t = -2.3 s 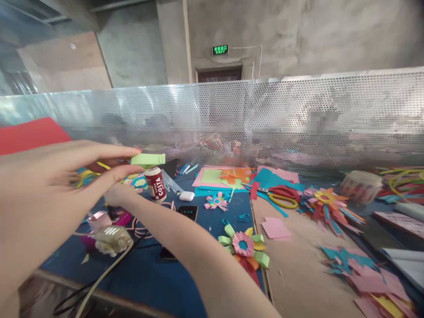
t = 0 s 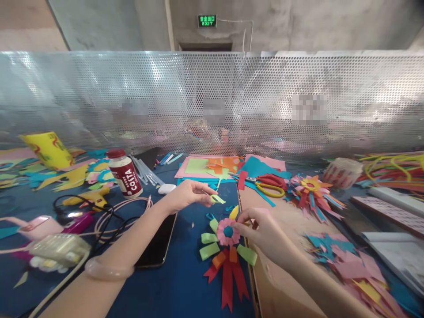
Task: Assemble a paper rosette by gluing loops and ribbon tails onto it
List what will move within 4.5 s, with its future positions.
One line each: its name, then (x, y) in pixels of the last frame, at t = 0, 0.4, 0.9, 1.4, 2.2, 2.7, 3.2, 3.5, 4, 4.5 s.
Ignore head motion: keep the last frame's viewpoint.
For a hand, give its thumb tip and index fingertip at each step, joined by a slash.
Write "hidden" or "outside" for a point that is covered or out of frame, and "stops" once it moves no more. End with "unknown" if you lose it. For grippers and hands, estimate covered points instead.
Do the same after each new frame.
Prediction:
pink paper rosette with yellow petals: (229, 231) (233, 228) (230, 230) (229, 230) (229, 231) (229, 228) (234, 220) (235, 218) (238, 215) (244, 213)
light green paper loop: (218, 200) (219, 204) (223, 209) (223, 210) (223, 212) (225, 206) (232, 199) (233, 198) (237, 194) (247, 192)
left hand: (214, 201)/(217, 195) (215, 202)/(219, 196) (221, 207)/(226, 200) (222, 210)/(228, 203) (223, 211)/(228, 205) (224, 196)/(228, 188) (235, 220)/(231, 212) (237, 217)/(232, 210) (240, 209)/(236, 205) (246, 205)/(242, 202)
right hand: (234, 223)/(238, 231) (239, 218)/(246, 224) (236, 221)/(242, 224) (234, 222)/(240, 225) (233, 221)/(240, 226) (236, 219)/(243, 224) (242, 213)/(247, 217) (243, 212)/(249, 217) (247, 209)/(251, 213) (250, 207)/(254, 212)

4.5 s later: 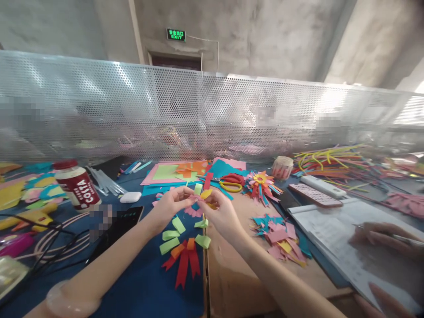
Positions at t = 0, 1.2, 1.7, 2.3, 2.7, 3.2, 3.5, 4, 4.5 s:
pink paper rosette with yellow petals: (195, 207) (206, 209) (206, 210) (208, 212) (208, 211) (208, 211) (208, 210) (211, 210) (211, 214)
light green paper loop: (198, 189) (201, 194) (200, 194) (204, 197) (204, 196) (205, 195) (205, 196) (209, 193) (211, 197)
left hand: (197, 199)/(195, 198) (205, 204)/(201, 191) (204, 206)/(202, 193) (207, 206)/(204, 198) (207, 206)/(204, 196) (207, 206)/(205, 196) (209, 207)/(206, 196) (209, 207)/(205, 198) (209, 208)/(207, 207)
right hand: (199, 200)/(204, 204) (209, 204)/(205, 200) (208, 203)/(204, 201) (207, 206)/(205, 203) (207, 205)/(204, 202) (208, 204)/(206, 204) (208, 205)/(205, 203) (210, 202)/(208, 202) (207, 208)/(208, 206)

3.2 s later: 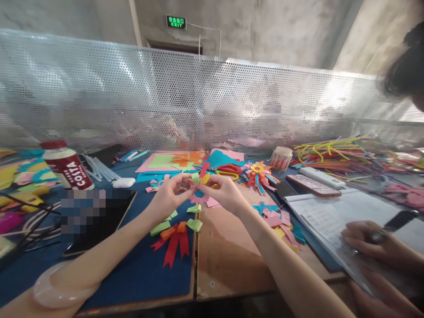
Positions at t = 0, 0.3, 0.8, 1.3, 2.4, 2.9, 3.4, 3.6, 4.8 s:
pink paper rosette with yellow petals: (198, 193) (198, 193) (201, 193) (201, 197) (198, 190) (188, 182) (190, 187) stops
light green paper loop: (195, 178) (196, 179) (199, 176) (202, 180) (199, 174) (188, 166) (195, 172) stops
light green paper loop: (194, 209) (194, 209) (194, 209) (194, 209) (194, 209) (201, 194) (206, 181) stops
left hand: (198, 189)/(196, 179) (199, 189)/(197, 179) (199, 190)/(196, 181) (199, 191)/(198, 190) (195, 190)/(193, 188) (188, 180)/(184, 182) (191, 185)/(186, 184) stops
right hand: (197, 186)/(196, 186) (198, 187)/(195, 185) (200, 184)/(198, 185) (196, 189)/(198, 189) (201, 183)/(199, 186) (202, 194)/(204, 196) (207, 184)/(206, 178) (207, 185)/(207, 178) (198, 187)/(201, 171)

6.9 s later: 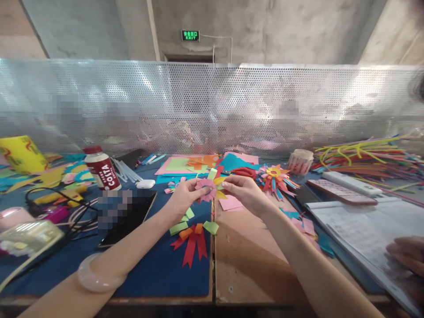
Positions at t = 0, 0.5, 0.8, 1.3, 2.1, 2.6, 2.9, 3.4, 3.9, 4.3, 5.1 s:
pink paper rosette with yellow petals: (207, 190) (206, 191) (198, 181) (195, 180) (208, 198) (209, 197) (209, 198) (210, 198) (209, 199) (205, 194) (203, 189)
light green paper loop: (212, 174) (212, 175) (202, 165) (198, 163) (219, 187) hidden hidden hidden hidden (215, 181) (211, 175)
light green paper loop: (220, 187) (220, 187) (214, 183) (210, 181) (222, 201) hidden hidden hidden hidden hidden (216, 190)
light green paper loop: (189, 214) (189, 214) (189, 214) (186, 209) (211, 164) (208, 177) (210, 179) (210, 180) (209, 181) (203, 178) (199, 175)
left hand: (212, 188)/(211, 186) (212, 189)/(213, 188) (204, 180)/(204, 179) (199, 178)/(198, 177) (211, 200)/(210, 202) (211, 198)/(208, 196) (212, 199)/(210, 196) (213, 199)/(206, 198) (213, 200)/(210, 199) (211, 194)/(207, 192) (209, 189)/(207, 186)
right hand: (222, 184)/(218, 186) (222, 184)/(218, 187) (224, 175)/(216, 179) (181, 214)/(188, 211) (210, 171)/(215, 170) (207, 183)/(206, 173) (209, 183)/(207, 174) (210, 185)/(208, 176) (209, 184)/(206, 177) (210, 193)/(209, 187) (215, 190)/(217, 193)

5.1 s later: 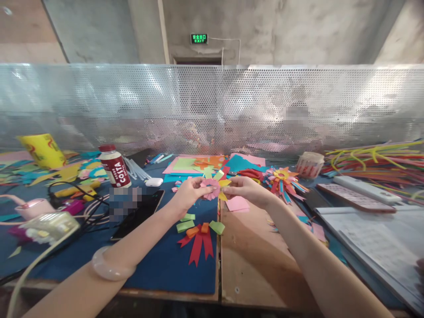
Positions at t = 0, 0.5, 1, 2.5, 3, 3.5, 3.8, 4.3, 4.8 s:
pink paper rosette with yellow petals: (211, 188) (210, 188) (211, 188) (216, 198) stops
light green paper loop: (219, 175) (218, 175) (219, 175) hidden (226, 189) (227, 191) stops
light green paper loop: (208, 173) (208, 172) (208, 172) (217, 180) (218, 183) stops
left hand: (217, 188)/(214, 186) (216, 187)/(215, 185) (217, 187)/(215, 184) (220, 197)/(215, 198) (218, 199)/(213, 201) stops
right hand: (223, 190)/(224, 192) (223, 190)/(227, 193) (223, 190)/(224, 192) (217, 186)/(217, 174) (222, 178)/(219, 180) (222, 178)/(219, 183) stops

